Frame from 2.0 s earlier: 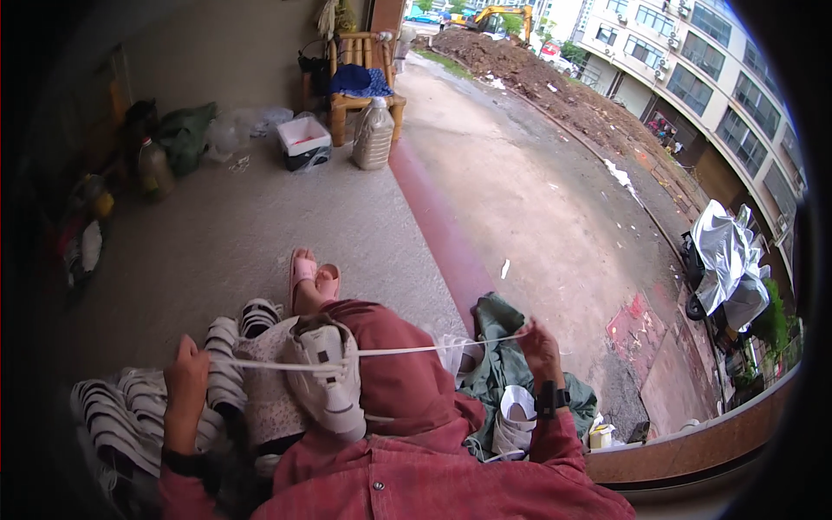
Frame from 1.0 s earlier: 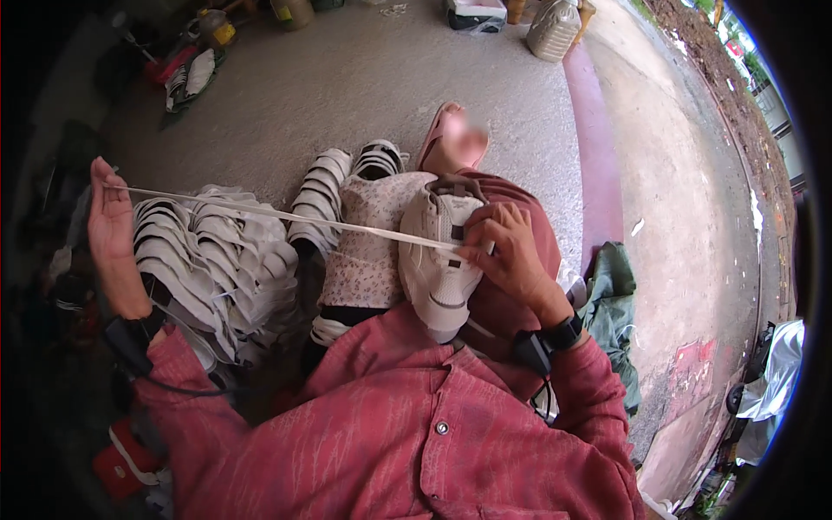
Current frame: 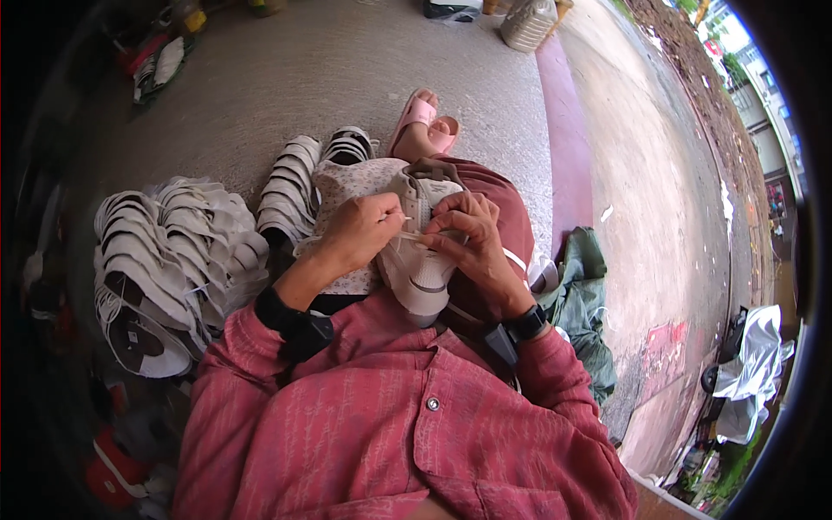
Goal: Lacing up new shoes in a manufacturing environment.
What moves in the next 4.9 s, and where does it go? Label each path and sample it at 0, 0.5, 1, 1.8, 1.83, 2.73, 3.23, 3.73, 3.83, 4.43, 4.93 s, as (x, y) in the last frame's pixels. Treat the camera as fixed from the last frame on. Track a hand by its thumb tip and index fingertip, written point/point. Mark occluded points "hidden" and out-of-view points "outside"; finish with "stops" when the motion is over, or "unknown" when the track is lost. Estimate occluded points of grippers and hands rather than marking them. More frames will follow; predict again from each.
white flat shoelace: (416, 238) (412, 230) (418, 222) (398, 229) (399, 229) (439, 206) (443, 226) (451, 219) (454, 235) (444, 232) (444, 238)
left hand: (401, 216)/(392, 220) (398, 206)/(387, 209) (397, 214)/(413, 189) (388, 221)/(390, 207) (388, 225)/(389, 211) (415, 233)/(398, 228) (418, 251)/(438, 214) (449, 224)/(468, 196) (451, 249)/(474, 223) (121, 203)/(122, 214) (94, 183)/(104, 170)
right hand: (427, 245)/(433, 233) (414, 240)/(424, 232) (416, 235)/(420, 228) (409, 219)/(411, 212) (410, 217)/(412, 210) (524, 161)/(519, 163) (689, 204)/(691, 214) (753, 277)/(758, 242) (771, 352)/(778, 337) (483, 227)/(493, 221) (654, 258)/(648, 266)

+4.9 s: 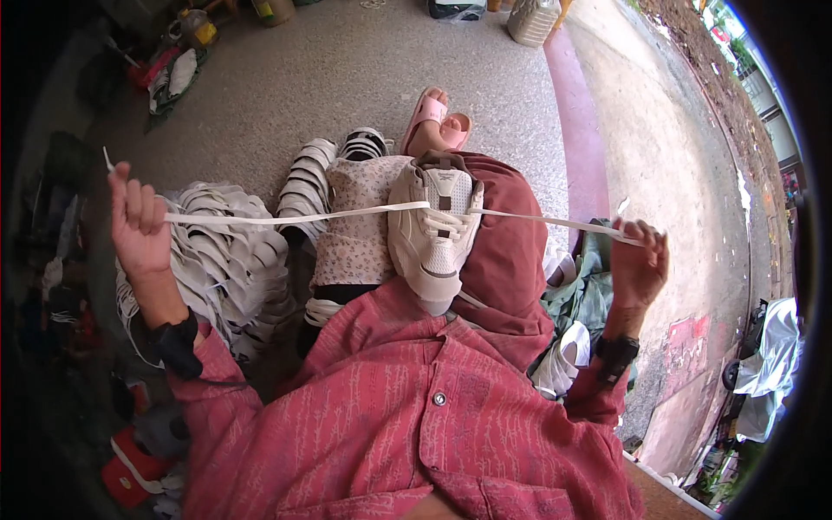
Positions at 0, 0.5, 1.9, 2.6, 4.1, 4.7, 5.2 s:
left hand: (119, 181)/(128, 169) (415, 199)/(416, 190) (433, 204)/(432, 194) (438, 200)/(434, 195) (430, 205)/(428, 192) (427, 206)/(424, 200) (431, 204)/(430, 195)
right hand: (664, 242)/(658, 249) (658, 274)/(657, 257) (471, 210)/(472, 202) (473, 217)/(471, 216) (470, 206)/(474, 201) (473, 203)/(483, 200) (507, 193)/(502, 182)

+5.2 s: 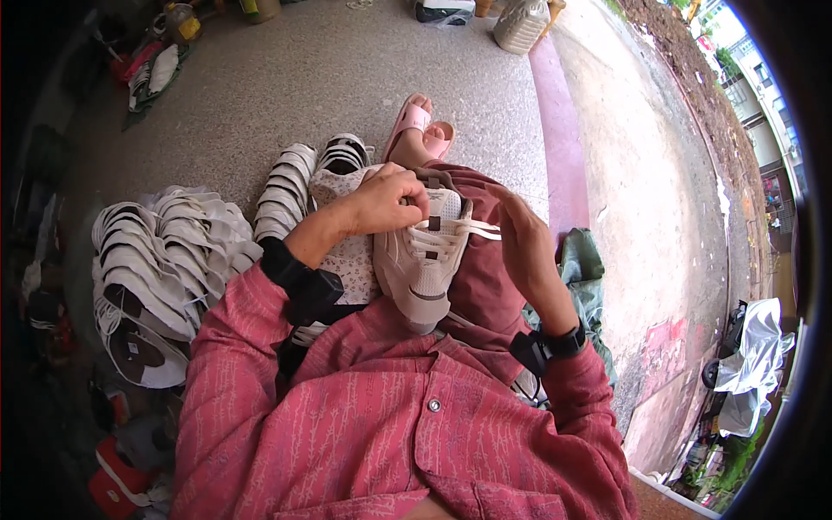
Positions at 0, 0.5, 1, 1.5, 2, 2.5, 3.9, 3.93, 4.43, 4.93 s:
left hand: (417, 221)/(416, 211) (416, 220)/(430, 181) (420, 221)/(429, 175) (424, 224)/(435, 178) (424, 225)/(438, 180) (422, 226)/(433, 177) (322, 212)/(319, 191) (355, 218)/(355, 196) (421, 229)/(420, 223) (419, 226)/(418, 220)
right hand: (497, 212)/(492, 200) (455, 235)/(456, 233) (456, 231)/(455, 231) (453, 232)/(454, 230) (451, 231)/(448, 227) (451, 224)/(450, 217) (476, 250)/(473, 242) (476, 245)/(474, 234) (456, 233)/(456, 231) (456, 231)/(460, 228)

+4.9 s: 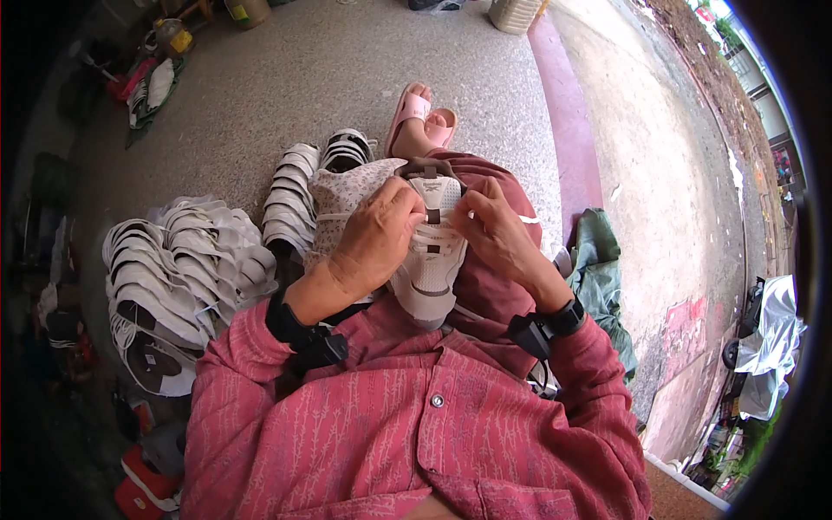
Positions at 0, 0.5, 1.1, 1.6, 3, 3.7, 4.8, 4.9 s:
left hand: (418, 220)/(416, 214) (425, 225)/(419, 222) (253, 205)/(268, 208) (259, 235)/(262, 238) (413, 230)/(404, 221) (408, 235)/(402, 223) (440, 216)/(444, 211) (442, 214)/(446, 210)
right hand: (457, 222)/(462, 218) (450, 209)/(461, 207) (497, 204)/(484, 209) (582, 236)/(576, 233) (680, 205)/(674, 192) (716, 158)/(713, 141) (470, 228)/(468, 228) (469, 226)/(465, 232)

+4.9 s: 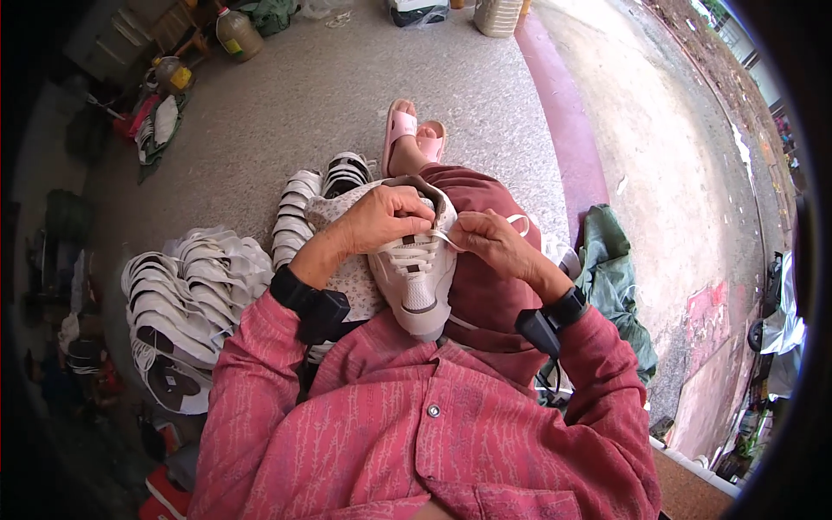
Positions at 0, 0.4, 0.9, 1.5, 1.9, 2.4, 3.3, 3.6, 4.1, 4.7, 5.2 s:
left hand: (426, 230)/(430, 225) (424, 237)/(425, 230) (430, 237)/(431, 228) (267, 92)/(267, 92) (415, 220)/(423, 206) (429, 225)/(433, 215) (419, 181)/(424, 190) (416, 172)/(420, 183) (357, 222)/(358, 215) (291, 221)/(303, 220) (319, 222)/(343, 213)
right hand: (455, 238)/(454, 245) (446, 246)/(449, 242) (443, 238)/(443, 209) (447, 234)/(447, 212) (461, 226)/(447, 207) (468, 243)/(466, 238) (477, 197)/(468, 188) (430, 208)/(433, 204) (434, 199)/(436, 204) (582, 185)/(577, 209) (593, 264)/(596, 267)

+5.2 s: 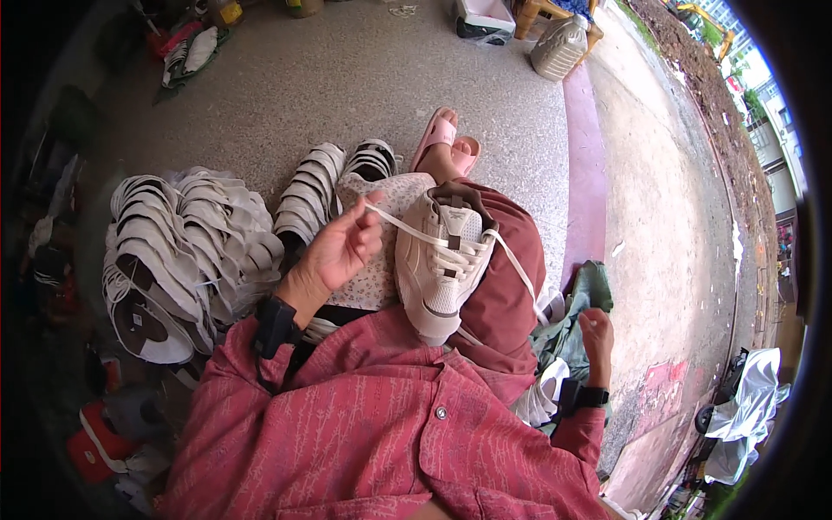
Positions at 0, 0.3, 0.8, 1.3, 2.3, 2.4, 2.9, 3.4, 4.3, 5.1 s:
white flat shoelace: (451, 253) (450, 252) (440, 245) (437, 251) (443, 245) (433, 248) (434, 253) (424, 254) (438, 251) (446, 253)
left hand: (355, 201)/(380, 200) (241, 163)/(257, 154) (208, 166)/(236, 147) (414, 223)/(418, 232) (421, 239)/(411, 240) (417, 243)/(407, 242) (412, 245)/(422, 225) (413, 245)/(414, 228) (403, 260)/(404, 252) (441, 219)/(440, 214)
right hand: (583, 310)/(584, 313) (524, 257)/(526, 249) (450, 248)/(449, 238) (441, 247)/(444, 237) (442, 252)/(442, 234) (436, 253)/(435, 236) (437, 248)/(433, 235) (430, 241)/(430, 235) (583, 177)/(582, 177) (499, 256)/(499, 237)

